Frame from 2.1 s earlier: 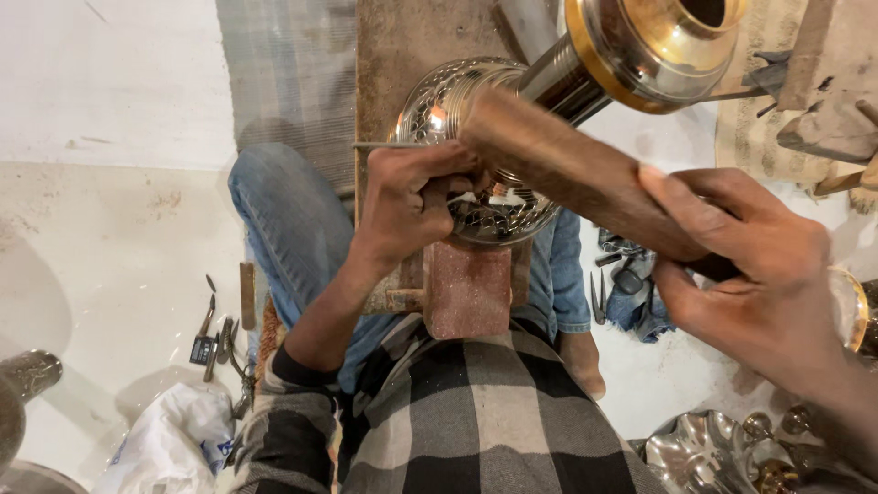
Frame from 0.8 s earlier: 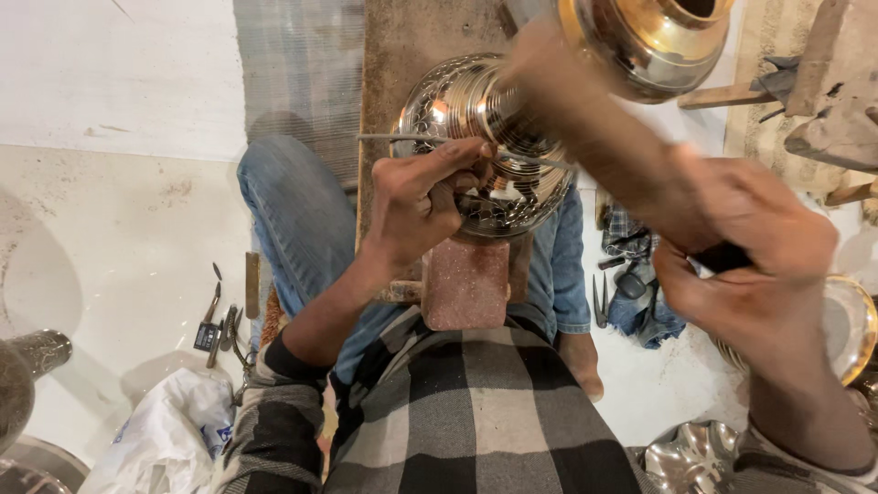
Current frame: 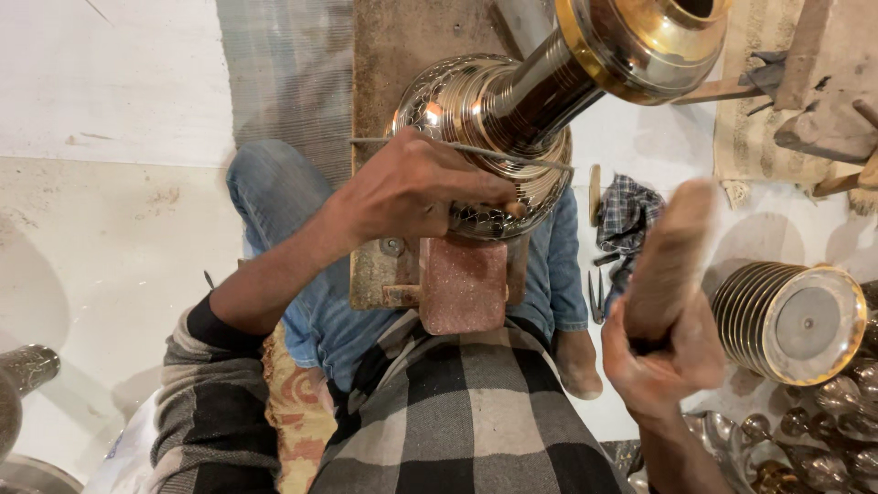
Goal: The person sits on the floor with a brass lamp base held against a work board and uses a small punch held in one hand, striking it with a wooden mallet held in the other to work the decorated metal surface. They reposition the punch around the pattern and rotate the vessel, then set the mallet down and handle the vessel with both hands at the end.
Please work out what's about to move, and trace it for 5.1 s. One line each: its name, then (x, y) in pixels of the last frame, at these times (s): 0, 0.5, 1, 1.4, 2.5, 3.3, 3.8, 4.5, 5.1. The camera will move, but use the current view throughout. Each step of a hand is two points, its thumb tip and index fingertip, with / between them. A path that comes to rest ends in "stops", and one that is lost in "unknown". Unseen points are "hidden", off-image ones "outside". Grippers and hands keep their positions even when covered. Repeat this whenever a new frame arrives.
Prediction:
wooden mallet stick: (669, 263) (561, 294) (580, 292) (569, 319) (607, 213) (667, 208) (620, 194) (624, 216) (629, 224)
small metal punch: (508, 207) (511, 245) (255, 158) (240, 206) (593, 152) (613, 152) hidden hidden (582, 173)
left hand: (464, 184)/(515, 187) (487, 215)/(521, 240) (274, 145)/(259, 135) (257, 202)/(243, 189) (547, 146)/(595, 129) (594, 152)/(607, 131) (557, 143)/(569, 135) (580, 152)/(599, 145) (573, 154)/(593, 147)
right hand: (623, 307)/(650, 284) (575, 317)/(598, 303) (558, 317)/(566, 314) (557, 326)/(554, 317) (573, 255)/(625, 215) (645, 266)/(703, 237) (637, 265)/(674, 223) (631, 268)/(664, 235) (650, 279)/(686, 251)

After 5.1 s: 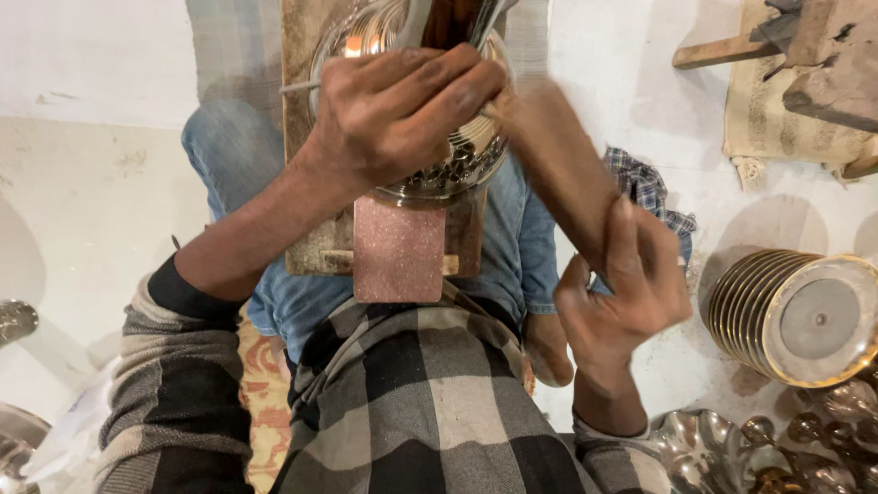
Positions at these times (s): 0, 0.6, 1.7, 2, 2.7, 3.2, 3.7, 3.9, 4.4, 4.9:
wooden mallet stick: (565, 178) (646, 234) (682, 241) (652, 207) (665, 217) (594, 241) (571, 188) (608, 219) (554, 193) (586, 182)
small metal punch: (490, 107) (504, 123) (490, 119) (488, 107) (484, 119) (489, 128) outside outside outside (352, 50)
engraved brass vessel: (442, 38) (442, 38) (442, 38) (442, 38) (442, 38) (442, 38) (442, 38) (430, 44) (446, 57) (427, 66)
left hand: (479, 83)/(496, 70) (470, 75)/(503, 90) (459, 66)/(493, 88) (463, 70)/(489, 72) (459, 52)/(478, 84) (459, 77)/(491, 93) (416, 60)/(443, 80) outside outside (373, 83)/(378, 46)
right hand: (593, 247)/(621, 209) (579, 237)/(613, 222) (631, 240)/(667, 229) (627, 244)/(687, 242) (597, 232)/(625, 231) (591, 255)/(618, 245) (623, 236)/(617, 190) (524, 257)/(583, 184) (507, 245)/(524, 176) (516, 216)/(522, 198)

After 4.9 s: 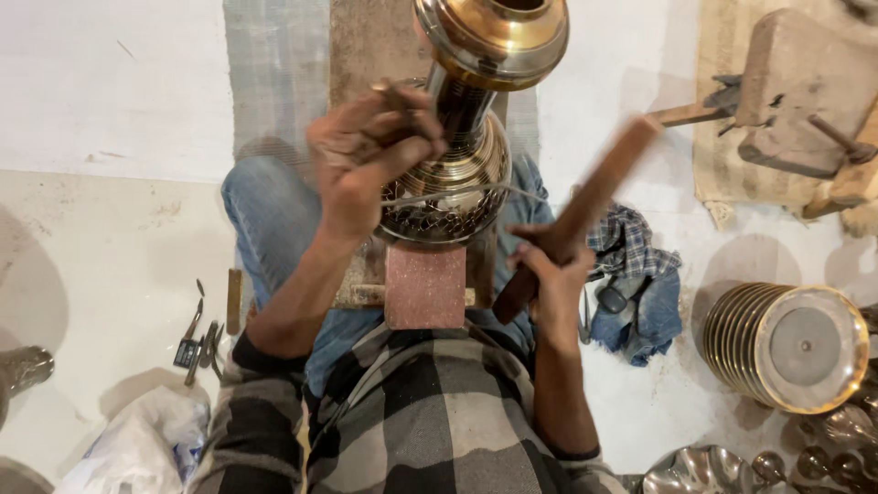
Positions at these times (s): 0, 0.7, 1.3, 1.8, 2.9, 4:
wooden mallet stick: (579, 217) (554, 190) (546, 206) (646, 231) (554, 199) (600, 226)
small metal punch: (402, 108) (513, 161) (509, 164) (505, 166) hidden (490, 177)
left hand: (415, 133)/(422, 106) (491, 154)/(507, 143) (492, 162)/(491, 150) (486, 162)/(493, 149) (459, 155)/(473, 148) (472, 145)/(491, 151)
right hand: (520, 248)/(524, 233) (543, 261)/(572, 208) (572, 279)/(595, 250) (577, 274)/(607, 226) (593, 257)/(609, 225) (606, 261)/(631, 231)

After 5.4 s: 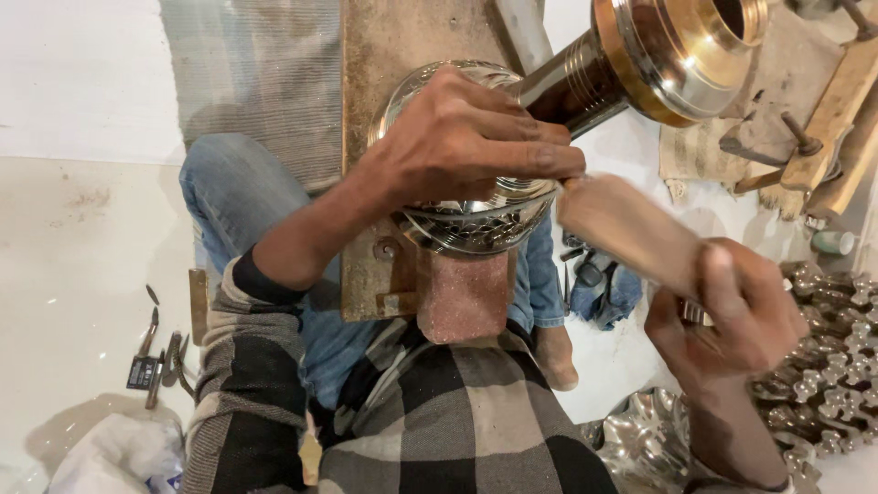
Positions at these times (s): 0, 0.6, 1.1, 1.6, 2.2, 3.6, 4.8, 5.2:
wooden mallet stick: (638, 237) (619, 238) (590, 252) (610, 161) (647, 265) (606, 210) (633, 240) (609, 235)
small metal punch: hidden hidden outside (405, 126) (348, 224) (327, 114) (605, 202) (610, 205)
engraved brass vessel: (535, 107) (535, 107) (530, 120) (547, 134) (524, 157) stops
thin grey cord: (466, 214) (466, 214) (466, 214) (466, 214) (469, 252) (497, 212) stops
left hand: (544, 143)/(576, 161) (520, 146)/(547, 167) (475, 20)/outside (438, 136)/(425, 100) (344, 229)/(363, 226) (345, 131)/(354, 93) (578, 193)/(616, 187) (555, 180)/(592, 173)
right hand: (678, 272)/(711, 245) (677, 281)/(714, 254) (526, 299)/(529, 277) (568, 224)/(563, 209) (608, 300)/(605, 279) (557, 267)/(555, 247) (624, 292)/(685, 256) (598, 304)/(632, 256)

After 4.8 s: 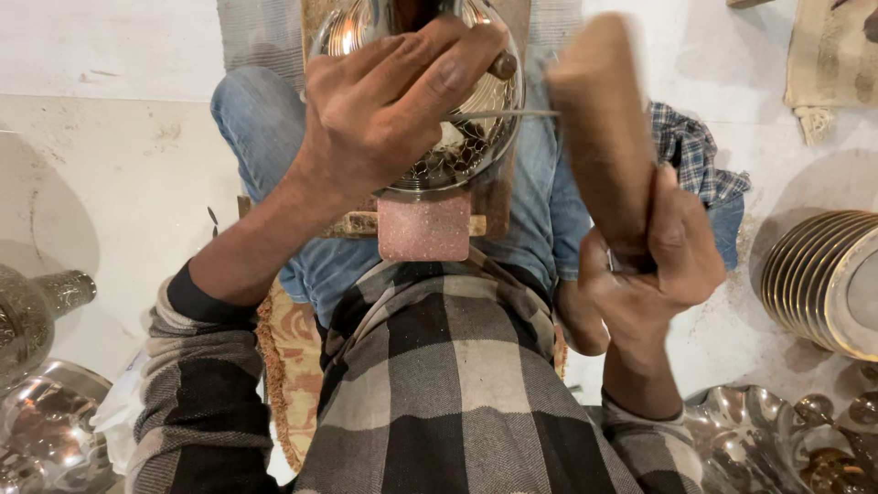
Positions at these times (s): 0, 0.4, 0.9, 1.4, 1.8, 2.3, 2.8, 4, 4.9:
wooden mallet stick: (608, 144) (587, 143) (623, 168) (571, 132) (577, 146) (592, 166) (643, 203) (581, 176) (555, 152)
small metal punch: (499, 65) (505, 67) (513, 71) (496, 72) (483, 72) (466, 73) (472, 91) (453, 85) (434, 75)
left hand: (474, 59)/(493, 33) (451, 47)/(483, 26) (467, 64)/(503, 41) (454, 61)/(469, 41) (460, 64)/(473, 34) (443, 56)/(461, 36) (441, 69)/(458, 60) (419, 53)/(445, 56) (412, 57)/(419, 45)
right hand: (606, 220)/(666, 158) (574, 234)/(614, 169) (565, 229)/(608, 179) (621, 221)/(650, 182) (593, 241)/(643, 179) (566, 244)/(610, 184) (610, 226)/(666, 247) (582, 244)/(619, 193) (609, 222)/(608, 148)

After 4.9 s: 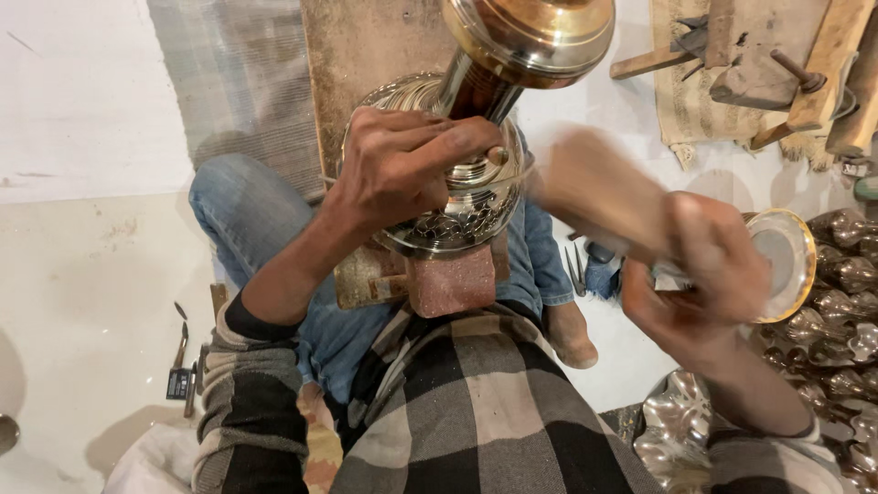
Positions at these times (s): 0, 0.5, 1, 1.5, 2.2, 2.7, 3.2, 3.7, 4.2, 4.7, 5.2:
wooden mallet stick: (610, 199) (595, 198) (593, 204) (635, 196) (576, 240) (585, 149) (641, 184) (688, 199) (623, 222) (570, 200) (604, 203)
small metal punch: (492, 152) (502, 163) (487, 169) (475, 146) (408, 7) (331, 105) (319, 225) (280, 111) (580, 151) (601, 158) (592, 158)
engraved brass vessel: (469, 110) (469, 110) (469, 110) (469, 110) (471, 117) (512, 132) stops
thin grey cord: (460, 189) (460, 189) (460, 189) (460, 189) (460, 189) (460, 189) (454, 236) (436, 177) (508, 177) stops
left hand: (469, 141)/(483, 133) (478, 141)/(504, 137) (470, 142)/(489, 141) (449, 132)/(469, 128) (408, 22)/outside (358, 121)/(347, 88) (340, 227)/(349, 218) (302, 116)/(294, 84) (533, 148)/(585, 126) (567, 147)/(597, 139) (568, 155)/(587, 144)
right hand: (648, 243)/(673, 193) (621, 256)/(637, 198) (645, 234)/(643, 198) (674, 219)/(647, 183) (517, 297)/(552, 220) (555, 200)/(559, 123) (577, 243)/(572, 179) (603, 229)/(617, 202) (560, 254)/(572, 245) (576, 263)/(598, 206) (618, 257)/(660, 224)

